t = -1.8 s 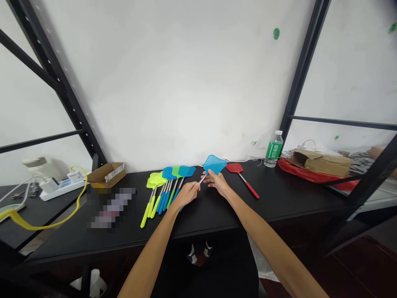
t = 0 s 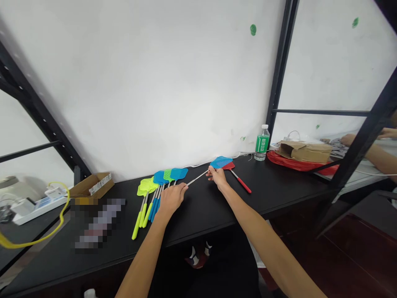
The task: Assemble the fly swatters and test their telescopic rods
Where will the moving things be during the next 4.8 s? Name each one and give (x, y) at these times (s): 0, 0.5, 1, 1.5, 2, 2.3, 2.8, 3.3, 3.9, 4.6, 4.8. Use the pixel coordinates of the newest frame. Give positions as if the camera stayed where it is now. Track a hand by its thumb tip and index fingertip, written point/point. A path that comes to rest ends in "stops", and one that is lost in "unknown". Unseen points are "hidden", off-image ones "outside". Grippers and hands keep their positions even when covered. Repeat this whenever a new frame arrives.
left hand: (187, 187)/(186, 187) (185, 187)/(184, 188) (180, 186)/(180, 187) (183, 188)/(182, 185) (187, 188)/(187, 182) (186, 186)/(186, 183) (188, 185)/(188, 183) (190, 185)/(188, 185) (185, 187)/(184, 186) (178, 185)/(177, 183) (177, 184)/(177, 183)
right hand: (209, 166)/(208, 170) (211, 163)/(212, 168) (213, 162)/(214, 167) (211, 162)/(206, 166) (216, 159)/(208, 162) (216, 159)/(214, 165) (212, 162)/(211, 166) (198, 171)/(195, 176) (214, 160)/(211, 166) (210, 162)/(206, 168) (209, 162)/(206, 168)

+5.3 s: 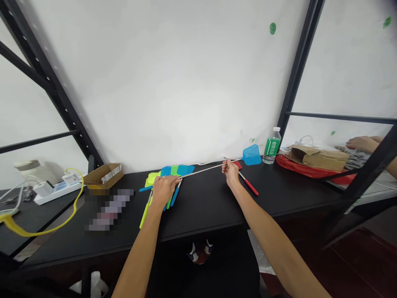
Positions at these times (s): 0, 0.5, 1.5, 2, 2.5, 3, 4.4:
blue telescopic fly swatter: (201, 171) (199, 170) (178, 170) (176, 172) (175, 173) (173, 174) (180, 174)
left hand: (177, 179)/(177, 178) (164, 177)/(165, 176) (165, 172)/(169, 182) (163, 173)/(164, 179) (161, 173)/(161, 181) (154, 172)/(156, 181) (170, 172)/(170, 184)
right hand: (230, 157)/(226, 163) (241, 156)/(235, 162) (228, 157)/(224, 162) (225, 158)/(219, 164) (226, 158)/(221, 164) (229, 157)/(224, 164) (219, 160)/(214, 166)

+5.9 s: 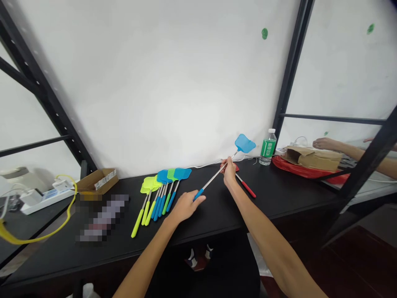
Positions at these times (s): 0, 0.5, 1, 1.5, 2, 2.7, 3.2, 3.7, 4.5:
blue telescopic fly swatter: (220, 171) (209, 168) (200, 162) (207, 169) (198, 173) (196, 172) (224, 174) (229, 179) (231, 180)
blue telescopic fly swatter: (176, 187) (176, 187) (176, 187) (176, 187) (176, 187) (176, 187) (176, 187) (176, 187) (198, 174)
left hand: (201, 194)/(195, 202) (200, 191)/(196, 200) (195, 188)/(194, 196) (198, 191)/(193, 201) (195, 188)/(192, 199) (195, 188)/(195, 193) (196, 194)/(198, 195) (179, 195)/(181, 192) (195, 183)/(196, 174)
right hand: (230, 155)/(224, 162) (210, 160)/(205, 170) (197, 161)/(192, 172) (225, 142)/(221, 147) (206, 153)/(207, 158) (198, 167)/(196, 169) (225, 177)/(225, 178) (231, 181)/(233, 180) (202, 165)/(199, 169)

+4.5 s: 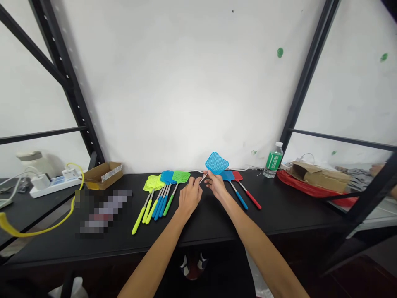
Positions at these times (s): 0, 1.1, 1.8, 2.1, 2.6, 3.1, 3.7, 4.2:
left hand: (199, 186)/(201, 178) (197, 188)/(197, 191) (198, 188)/(197, 185) (199, 186)/(200, 183) (197, 186)/(197, 185) (199, 186)/(197, 187) (196, 186)/(194, 185) (189, 189)/(187, 188)
right hand: (208, 170)/(204, 173) (219, 171)/(217, 176) (207, 176)/(202, 181) (208, 175)/(203, 181) (215, 171)/(211, 178) (208, 175)/(203, 181) (213, 171)/(206, 178) (218, 169)/(212, 177)

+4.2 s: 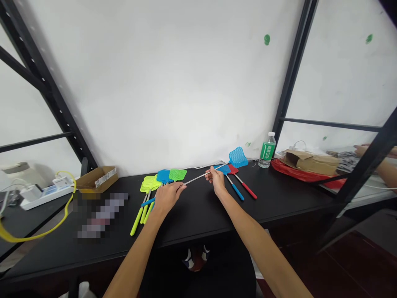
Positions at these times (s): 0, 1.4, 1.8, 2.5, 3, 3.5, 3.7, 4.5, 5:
blue telescopic fly swatter: (197, 178) (195, 175) (192, 175) (186, 172) (167, 178) (167, 177) (166, 178) (160, 184) (167, 180)
left hand: (185, 186)/(183, 186) (170, 184)/(168, 183) (162, 183)/(163, 181) (169, 179)/(173, 185) (155, 176)/(159, 183) (153, 176)/(155, 184) (151, 177)/(155, 181) (128, 186)/(137, 188) (154, 176)/(164, 180)
right hand: (212, 165)/(206, 173) (215, 164)/(210, 171) (219, 163)/(213, 170) (206, 169)/(202, 171) (211, 165)/(205, 170) (216, 165)/(210, 169) (217, 164)/(210, 169) (232, 165)/(221, 168) (221, 165)/(213, 168)

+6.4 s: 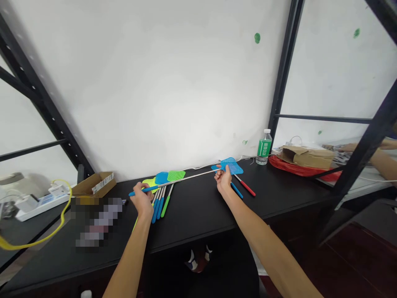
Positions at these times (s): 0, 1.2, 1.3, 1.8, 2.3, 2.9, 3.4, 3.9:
blue telescopic fly swatter: (186, 178) (202, 177) (202, 177) (201, 178) (202, 177) (214, 176) (215, 180) (219, 180)
left hand: (140, 183)/(145, 188) (178, 190)/(169, 202) (179, 190)/(170, 201) (188, 192)/(184, 200) (189, 191)/(186, 201) (196, 199)/(193, 202) stops
right hand: (228, 163)/(220, 167) (223, 163)/(215, 168) (223, 164)/(215, 168) (213, 164)/(204, 171) (210, 165)/(203, 172) (210, 177)/(214, 173) (215, 182)/(216, 178) (217, 181)/(216, 177)

